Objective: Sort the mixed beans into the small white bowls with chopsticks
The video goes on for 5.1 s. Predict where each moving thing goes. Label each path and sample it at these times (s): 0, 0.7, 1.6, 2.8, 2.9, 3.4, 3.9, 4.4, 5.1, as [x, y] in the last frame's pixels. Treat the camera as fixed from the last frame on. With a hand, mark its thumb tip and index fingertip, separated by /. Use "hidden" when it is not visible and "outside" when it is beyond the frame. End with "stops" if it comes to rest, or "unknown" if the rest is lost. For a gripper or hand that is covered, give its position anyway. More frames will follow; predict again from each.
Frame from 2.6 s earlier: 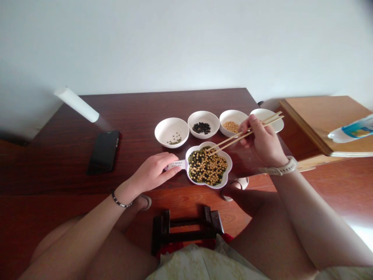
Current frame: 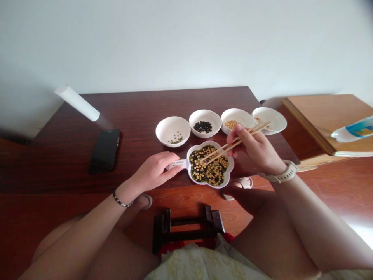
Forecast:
pair of wooden chopsticks: [237, 142] [233, 146] [230, 144] [230, 145] [230, 144] [229, 144] [229, 144] stops

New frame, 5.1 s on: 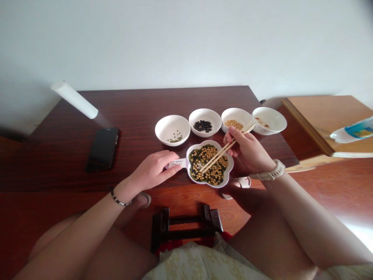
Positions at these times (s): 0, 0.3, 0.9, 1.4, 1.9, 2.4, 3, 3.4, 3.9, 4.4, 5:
pair of wooden chopsticks: [228, 146] [228, 147] [230, 144] [235, 141] [286, 113] [248, 133] [238, 139] [238, 138] [239, 138] [235, 140] [235, 139]
left hand: [181, 166]/[177, 167] [181, 166]/[176, 168] [181, 167]/[177, 167] [180, 167]/[176, 168] [180, 167]/[176, 168] [181, 167]/[177, 167] [181, 166]/[177, 167] [180, 167]/[177, 167] [147, 151]/[150, 150] [116, 146]/[106, 137] [128, 147]/[126, 138]
right hand: [232, 126]/[229, 142] [231, 127]/[228, 143] [234, 125]/[230, 142] [242, 118]/[240, 136] [306, 96]/[292, 110] [257, 111]/[250, 128] [243, 119]/[237, 136] [243, 118]/[239, 135] [245, 118]/[239, 135] [239, 119]/[235, 136] [240, 118]/[236, 136]

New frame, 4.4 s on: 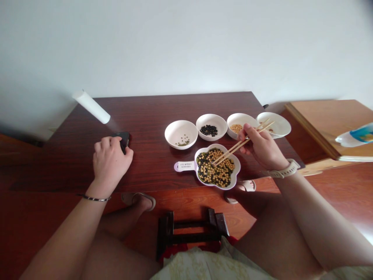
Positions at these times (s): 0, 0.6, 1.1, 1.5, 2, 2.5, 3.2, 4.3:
pair of wooden chopsticks: [242, 143] [243, 142] [247, 141] [248, 141] [238, 145] [237, 146] [237, 146] [284, 122]
left hand: [129, 148]/[121, 141] [141, 150]/[139, 141] [172, 161]/[174, 163] [182, 165]/[182, 166] [187, 170]/[186, 164] stops
right hand: [247, 124]/[243, 140] [247, 123]/[244, 140] [252, 122]/[246, 139] [253, 122]/[247, 138] [242, 126]/[237, 144] [240, 127]/[236, 144] [240, 127]/[238, 143] [297, 103]/[289, 119]

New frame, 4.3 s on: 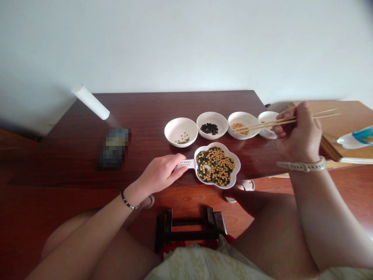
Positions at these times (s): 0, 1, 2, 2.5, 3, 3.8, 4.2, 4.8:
pair of wooden chopsticks: [286, 121] [244, 138] [243, 139] [267, 127] [287, 123] [250, 138] stops
right hand: [301, 101]/[292, 118] [252, 120]/[243, 135] [251, 120]/[245, 137] [281, 107]/[272, 124] [305, 104]/[293, 119] [255, 120]/[248, 137] stops

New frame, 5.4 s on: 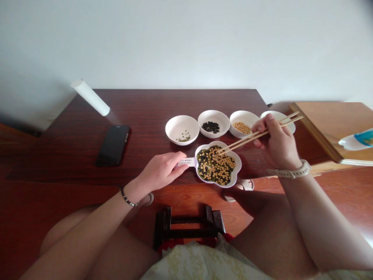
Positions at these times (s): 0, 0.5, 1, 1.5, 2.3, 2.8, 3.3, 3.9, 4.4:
pair of wooden chopsticks: [261, 133] [307, 119] [263, 132] [256, 134] [254, 135] [253, 135] [253, 135] [258, 134] [262, 133]
right hand: [268, 114]/[263, 131] [338, 107]/[321, 117] [270, 115]/[262, 130] [262, 117]/[253, 133] [261, 117]/[251, 134] [262, 116]/[251, 134] [262, 116]/[252, 135] [264, 116]/[254, 134] [269, 114]/[261, 132]

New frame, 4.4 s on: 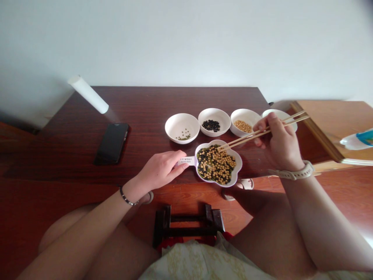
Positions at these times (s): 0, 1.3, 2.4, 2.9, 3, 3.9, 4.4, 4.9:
pair of wooden chopsticks: [263, 131] [254, 134] [252, 137] [254, 136] stops
right hand: [271, 113]/[262, 131] [260, 117]/[252, 133] [258, 118]/[251, 134] [261, 117]/[255, 134] stops

